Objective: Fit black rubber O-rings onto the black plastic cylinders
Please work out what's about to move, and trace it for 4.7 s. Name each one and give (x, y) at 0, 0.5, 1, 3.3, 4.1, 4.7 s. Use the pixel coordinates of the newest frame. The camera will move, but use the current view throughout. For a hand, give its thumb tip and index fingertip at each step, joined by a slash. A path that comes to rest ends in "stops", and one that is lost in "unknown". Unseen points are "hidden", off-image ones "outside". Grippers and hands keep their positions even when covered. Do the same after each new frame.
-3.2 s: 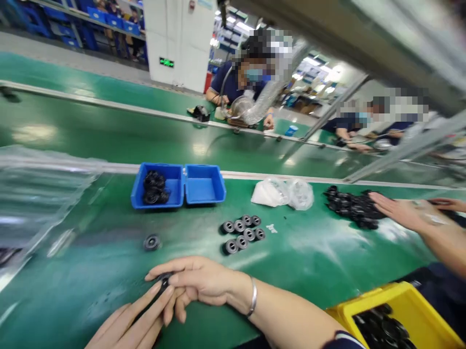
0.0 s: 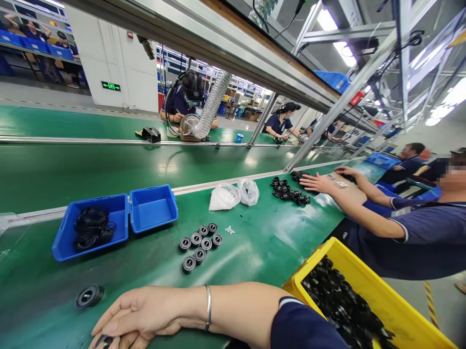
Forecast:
black plastic cylinder: (104, 342) (101, 334) (99, 336) (75, 316) stops
black plastic cylinder: (189, 264) (189, 264) (189, 264) (136, 330) (132, 307) (142, 302)
right hand: (106, 348)/(95, 346) (93, 316)/(90, 322) (84, 325)/(85, 330) outside/(126, 344) (119, 314)/(129, 319) (130, 293)/(144, 296)

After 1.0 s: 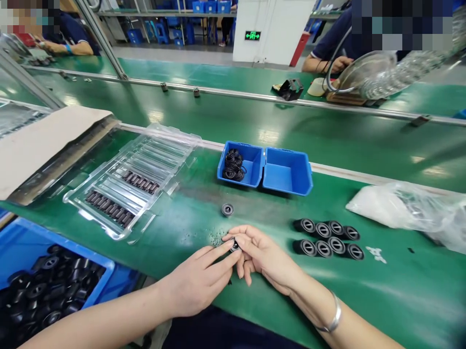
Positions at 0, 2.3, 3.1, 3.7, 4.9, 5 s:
black plastic cylinder: (234, 246) (222, 221) stops
black plastic cylinder: (305, 248) (260, 269) (253, 247) (255, 247) (258, 251) (256, 252)
left hand: (223, 280)/(235, 270) (253, 266)/(264, 262) (238, 255)/(247, 258) (233, 263)/(247, 262) (238, 278)/(250, 275) (236, 278)/(249, 278)
right hand: (235, 236)/(230, 236) (259, 284)/(260, 275) (262, 251)/(264, 260) (262, 239)/(267, 249) (252, 240)/(252, 241) (253, 241)/(251, 242)

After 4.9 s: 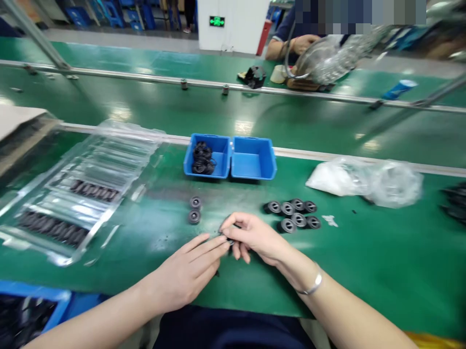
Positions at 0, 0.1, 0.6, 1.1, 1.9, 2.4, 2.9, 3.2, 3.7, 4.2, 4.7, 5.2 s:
bunch of black rubber O-rings: hidden hidden hidden hidden hidden hidden hidden hidden (206, 256) (199, 247) (190, 245) hidden
black plastic cylinder: (228, 238) (227, 240) (227, 243) (225, 242) (223, 240) (223, 237) (220, 233) (207, 208) (204, 203) stops
black plastic cylinder: (272, 207) (272, 207) (272, 207) (272, 207) (272, 207) (272, 207) (272, 207) (272, 207) (266, 211) (216, 236) (217, 242) (219, 240)
left hand: (210, 269)/(222, 263) (208, 270)/(221, 266) (211, 279)/(222, 271) (212, 278)/(220, 268) (214, 277)/(216, 269) (212, 276)/(217, 267) (213, 273)/(219, 262) (204, 243)/(206, 238) (202, 250)/(214, 249) (204, 244)/(212, 242) (191, 239)/(201, 236) (200, 270)/(211, 260)
right hand: (219, 229)/(222, 230) (220, 230)/(221, 231) (231, 233)/(220, 232) (228, 233)/(216, 233) (226, 228)/(216, 231) (228, 225)/(218, 224) (225, 225)/(218, 220) (228, 229)/(224, 217) (254, 217)/(259, 199) (215, 244)/(216, 246) (218, 236)/(226, 245) (218, 233)/(225, 241)

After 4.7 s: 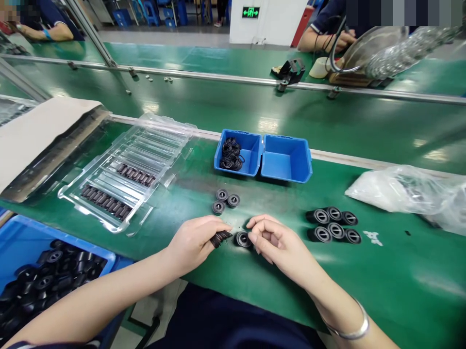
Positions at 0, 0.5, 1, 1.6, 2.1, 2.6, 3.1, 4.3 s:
bunch of black rubber O-rings: (221, 238) hidden hidden hidden hidden hidden hidden (233, 244)
black plastic cylinder: (244, 239) (247, 238) (247, 237) (246, 238) (245, 235) (237, 217) (232, 208) (233, 209)
black plastic cylinder: (320, 235) (320, 235) (320, 235) (320, 235) (320, 235) (320, 235) (324, 236) (259, 235)
left hand: (222, 232)/(231, 231) (228, 263)/(239, 256) (227, 264)/(238, 257) (231, 268)/(239, 263) (231, 270)/(239, 263) (228, 248)/(235, 240) (221, 239)/(230, 236) (234, 239)/(246, 238)
right hand: (249, 234)/(255, 245) (248, 231)/(254, 240) (244, 225)/(243, 227) (251, 232)/(240, 229) (249, 230)/(240, 228) (254, 230)/(249, 218) (320, 251)/(321, 237) (267, 228)/(272, 240)

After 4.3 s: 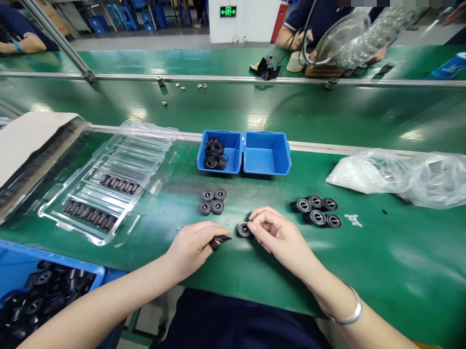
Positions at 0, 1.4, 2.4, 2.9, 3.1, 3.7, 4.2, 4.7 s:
bunch of black rubber O-rings: (218, 241) hidden hidden hidden hidden hidden (222, 253) (220, 252)
black plastic cylinder: (244, 230) (246, 230) (240, 232) (242, 233) (240, 232) (242, 214) (231, 195) (231, 195)
left hand: (219, 236)/(230, 234) (229, 260)/(234, 256) (229, 268)/(234, 260) (228, 269)/(236, 261) (230, 269)/(237, 261) (227, 258)/(234, 252) (219, 248)/(233, 244) (222, 247)/(234, 248)
right hand: (249, 222)/(256, 233) (253, 228)/(244, 221) (245, 224)/(234, 224) (245, 225)/(237, 225) (245, 225)/(237, 222) (241, 221)/(234, 208) (249, 207)/(244, 194) (309, 220)/(312, 207)

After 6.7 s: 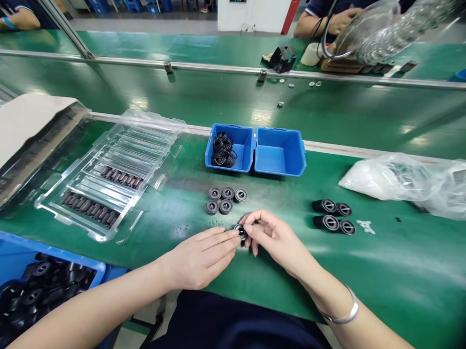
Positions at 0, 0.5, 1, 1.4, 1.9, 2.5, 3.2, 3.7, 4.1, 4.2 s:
black plastic cylinder: (240, 232) (243, 232) (244, 234) (247, 236) (248, 236) (248, 237) (249, 236) (249, 236) (248, 233) (246, 224)
left hand: (225, 261)/(237, 254) (229, 260)/(239, 256) (228, 263)/(238, 259) (231, 270)/(237, 265) (230, 268)/(236, 263) (231, 270)/(238, 264) (232, 272)/(240, 265) (232, 270)/(242, 263) (235, 268)/(244, 258) (235, 258)/(244, 247)
right hand: (244, 225)/(246, 227) (240, 224)/(239, 225) (253, 232)/(239, 223) (253, 236)/(237, 224) (255, 235)/(236, 222) (252, 227)/(237, 225) (253, 226)/(242, 224) (252, 227)/(245, 224) (253, 226)/(244, 222) (259, 223)/(251, 213)

